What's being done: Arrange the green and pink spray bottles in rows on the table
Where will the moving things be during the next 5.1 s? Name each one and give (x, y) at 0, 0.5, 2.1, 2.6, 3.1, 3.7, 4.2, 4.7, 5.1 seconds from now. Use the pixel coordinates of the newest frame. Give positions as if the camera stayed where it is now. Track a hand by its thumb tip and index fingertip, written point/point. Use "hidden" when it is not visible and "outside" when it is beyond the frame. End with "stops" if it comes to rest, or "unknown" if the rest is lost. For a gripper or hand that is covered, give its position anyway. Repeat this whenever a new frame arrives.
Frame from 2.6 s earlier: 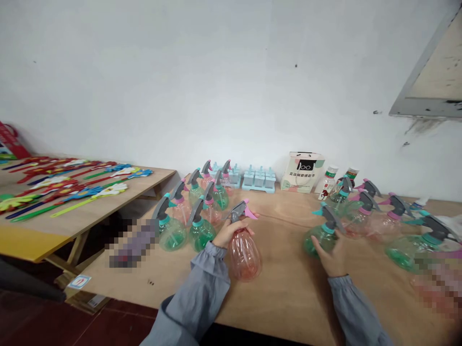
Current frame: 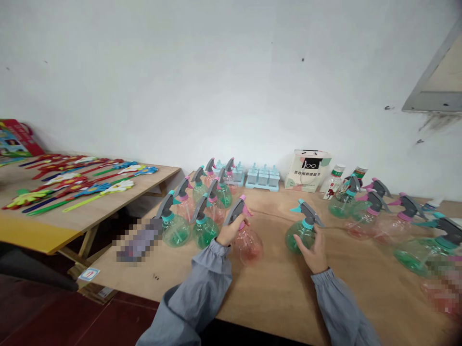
pink spray bottle: (245, 236) (245, 223) (248, 181) stops
green spray bottle: (301, 232) (301, 231) (295, 231) (263, 237) (254, 238) (253, 245) (255, 244) (254, 241) (254, 239)
pink spray bottle: (364, 217) (364, 217) (364, 217) (364, 217) (332, 223) (300, 229) (298, 231) stops
left hand: (248, 212)/(250, 216) (253, 206)/(250, 206) (270, 199)/(264, 190) (271, 224)/(266, 207) (264, 223)/(262, 203) (258, 222)/(263, 212) (258, 223)/(262, 214) unknown
right hand: (296, 235)/(309, 223) (296, 235)/(309, 223) (289, 238)/(303, 225) (333, 226)/(351, 218) unknown

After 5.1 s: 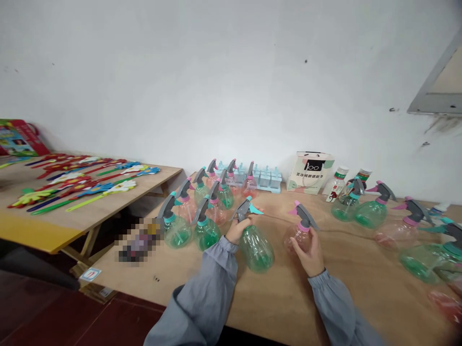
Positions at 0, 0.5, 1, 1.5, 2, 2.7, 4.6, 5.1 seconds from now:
green spray bottle: (255, 242) (253, 245) (250, 240) (247, 229) (247, 222) (247, 197) stops
pink spray bottle: (300, 235) (300, 236) (300, 236) (299, 236) (300, 236) (299, 235) (248, 231) (250, 241)
green spray bottle: (345, 205) (345, 205) (345, 205) (345, 205) (345, 205) (345, 205) hidden (301, 235)
left hand: (257, 219)/(258, 216) (256, 222)/(256, 218) (254, 221)/(256, 216) (256, 218)/(254, 207) (257, 232)/(244, 217) (251, 202)/(240, 192) (260, 223)/(265, 212) (257, 222)/(265, 211)

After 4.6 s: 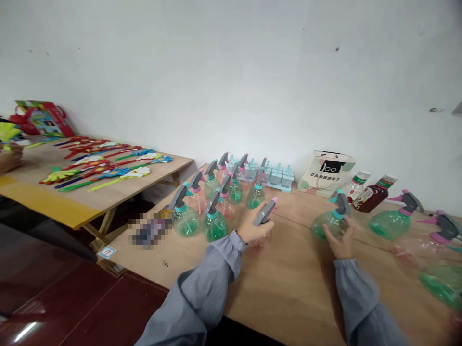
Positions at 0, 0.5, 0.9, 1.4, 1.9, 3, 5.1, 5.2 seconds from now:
pink spray bottle: (260, 230) (261, 240) (263, 238) (264, 237) (265, 238) (253, 211) stops
green spray bottle: hidden (313, 238) (313, 238) (314, 239) (314, 238) (314, 240) (270, 260) (270, 260)
pink spray bottle: outside outside outside outside outside outside (332, 245) (322, 237)
left hand: (271, 222)/(277, 211) (267, 221)/(276, 211) (267, 220)/(275, 210) (274, 219)/(276, 210) (280, 219)/(277, 207) (267, 201)/(251, 182) (280, 232)/(283, 213) (280, 234)/(285, 215)

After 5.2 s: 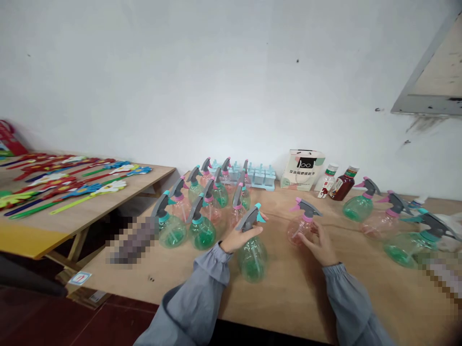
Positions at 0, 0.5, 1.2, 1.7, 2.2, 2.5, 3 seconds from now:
green spray bottle: (252, 252) (255, 255) (255, 253) (256, 254) (256, 252) (252, 250) (230, 240)
left hand: (263, 228)/(266, 210) (264, 230)/(263, 228) (264, 229)/(270, 222) (267, 229)/(271, 221) (267, 232)/(269, 216) (264, 230)/(263, 229) (242, 225)/(238, 214)

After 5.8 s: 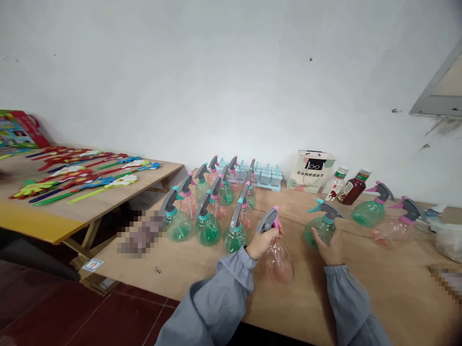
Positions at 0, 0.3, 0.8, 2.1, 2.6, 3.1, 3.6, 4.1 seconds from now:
pink spray bottle: (278, 254) (277, 248) (281, 248) (278, 245) (280, 237) (276, 207) (269, 186) (268, 182)
left hand: (280, 233)/(282, 228) (279, 232)/(285, 224) (280, 232)/(286, 226) (281, 235)/(289, 230) (291, 245)/(275, 214) (282, 216)/(266, 201) (274, 193)/(261, 186) (274, 187)/(265, 182)

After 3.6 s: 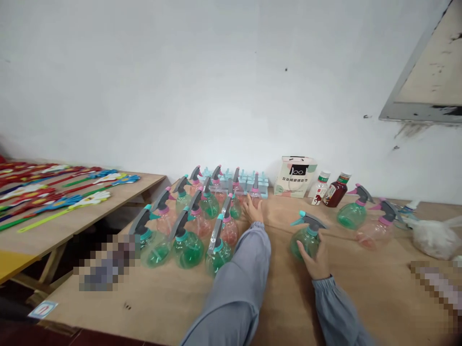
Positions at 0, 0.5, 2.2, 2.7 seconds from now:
green spray bottle: (305, 240) (304, 241) (264, 263) (266, 264)
left hand: (260, 201)/(248, 194) (260, 195)/(251, 191) (267, 244)/(271, 234) (267, 245)/(271, 234)

